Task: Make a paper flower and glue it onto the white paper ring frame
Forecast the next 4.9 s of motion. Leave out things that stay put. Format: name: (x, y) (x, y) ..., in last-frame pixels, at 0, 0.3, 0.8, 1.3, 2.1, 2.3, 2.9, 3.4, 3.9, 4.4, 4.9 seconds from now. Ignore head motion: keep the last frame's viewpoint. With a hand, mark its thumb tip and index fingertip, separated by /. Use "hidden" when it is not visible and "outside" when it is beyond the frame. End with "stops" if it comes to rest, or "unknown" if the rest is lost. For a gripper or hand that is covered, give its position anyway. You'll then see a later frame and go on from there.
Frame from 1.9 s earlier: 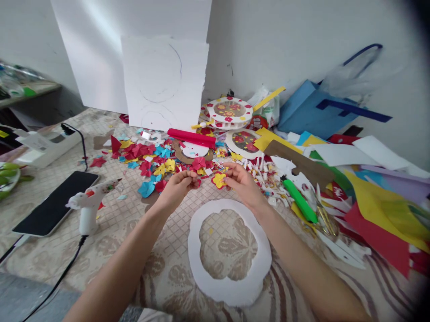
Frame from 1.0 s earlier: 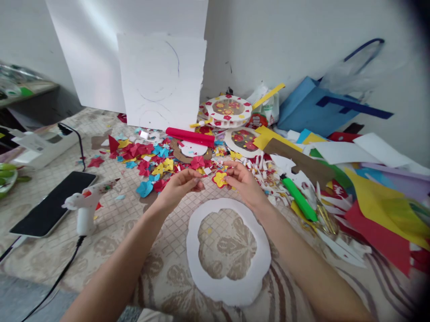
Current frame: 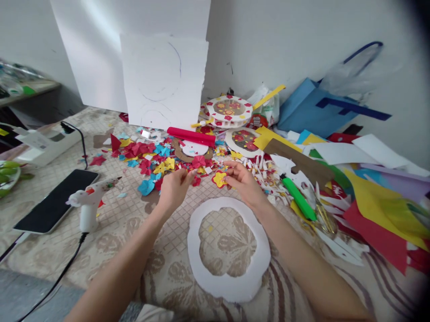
yellow and red paper flower: (220, 179) (217, 181) (214, 184) (212, 181) (214, 184) stops
left hand: (197, 175)/(188, 184) (198, 176)/(197, 164) (210, 185)/(209, 188) (210, 184)/(207, 186) (212, 187)/(210, 188) stops
right hand: (224, 178)/(224, 165) (223, 181)/(221, 166) (218, 182)/(217, 168) (218, 183)/(217, 169) stops

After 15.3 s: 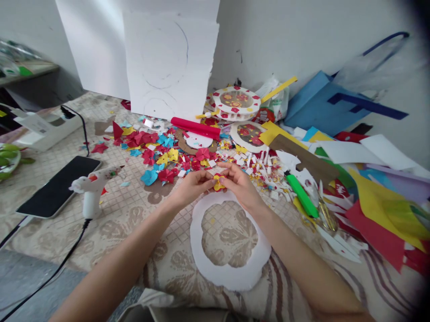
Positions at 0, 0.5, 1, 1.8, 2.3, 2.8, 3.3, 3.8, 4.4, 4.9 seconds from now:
yellow and red paper flower: (218, 182) (219, 184) (218, 179) (217, 173) (217, 171) (217, 171) (218, 168) (225, 165) (214, 181) (210, 188)
gold-handled scissors: (324, 209) (324, 209) (324, 209) (324, 209) (331, 210) (359, 205) (287, 186) (261, 186) (247, 191) (245, 192)
left hand: (218, 182)/(215, 185) (217, 182)/(216, 186) (218, 179)/(216, 183) (217, 179)/(212, 180) (218, 180)/(211, 180) (217, 180)/(209, 179) (219, 175)/(212, 177) (224, 171)/(218, 175) (211, 184)/(207, 190) (214, 167)/(214, 171)
right hand: (220, 180)/(219, 167) (222, 177)/(219, 166) (223, 176)/(222, 165) (235, 164)/(236, 163) (334, 203)/(333, 202) (350, 210)/(365, 203) (281, 186)/(269, 189) (277, 186)/(246, 203) (246, 198)/(252, 197) (247, 198)/(251, 190)

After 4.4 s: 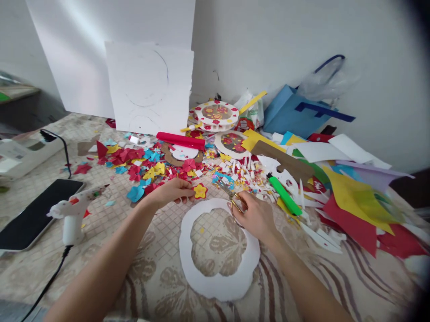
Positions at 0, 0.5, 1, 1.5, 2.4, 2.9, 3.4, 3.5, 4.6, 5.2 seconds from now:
gold-handled scissors: (232, 197) (230, 198) (225, 199) (226, 200) (231, 196) (247, 189) (248, 186) (249, 185) (252, 186) (248, 186)
left hand: (197, 194)/(194, 200) (198, 178)/(199, 181) (208, 190)/(203, 197) (192, 166)/(188, 177) (191, 171)/(195, 172) (194, 167)/(192, 172) (205, 166)/(201, 171) (208, 166)/(201, 173) (208, 164)/(208, 163) (202, 172)/(200, 176)
right hand: (232, 203)/(237, 202) (232, 204)/(236, 196) (228, 207)/(231, 197) (230, 208)/(232, 195) (233, 204)/(236, 192) (247, 195)/(249, 185) (248, 193)/(251, 184) (249, 192)/(251, 183) (251, 191)/(253, 183) (249, 193)/(250, 184)

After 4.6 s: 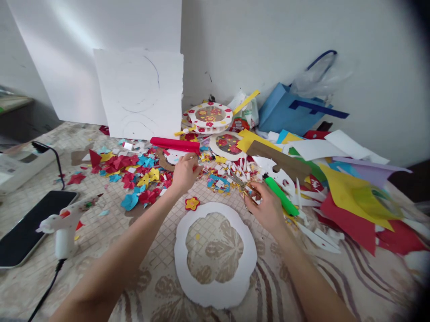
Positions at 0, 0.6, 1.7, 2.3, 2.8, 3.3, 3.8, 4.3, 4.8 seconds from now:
gold-handled scissors: (247, 189) (243, 189) (242, 190) (241, 191) (241, 191) (241, 191) (205, 186) (205, 186) (210, 182)
left hand: (202, 168)/(202, 168) (195, 177)/(194, 181) (186, 203)/(187, 201) (184, 203)/(184, 202) (186, 203)/(187, 199) (187, 203)/(186, 201) (182, 198)/(185, 199) (180, 191)/(182, 195) (183, 189)/(180, 196)
right hand: (246, 195)/(248, 186) (244, 196)/(245, 187) (241, 197)/(243, 189) (241, 198)/(242, 190) (241, 198)/(243, 190) (239, 199)/(239, 193) (206, 195)/(209, 195) (202, 196)/(202, 191) (205, 193)/(207, 189)

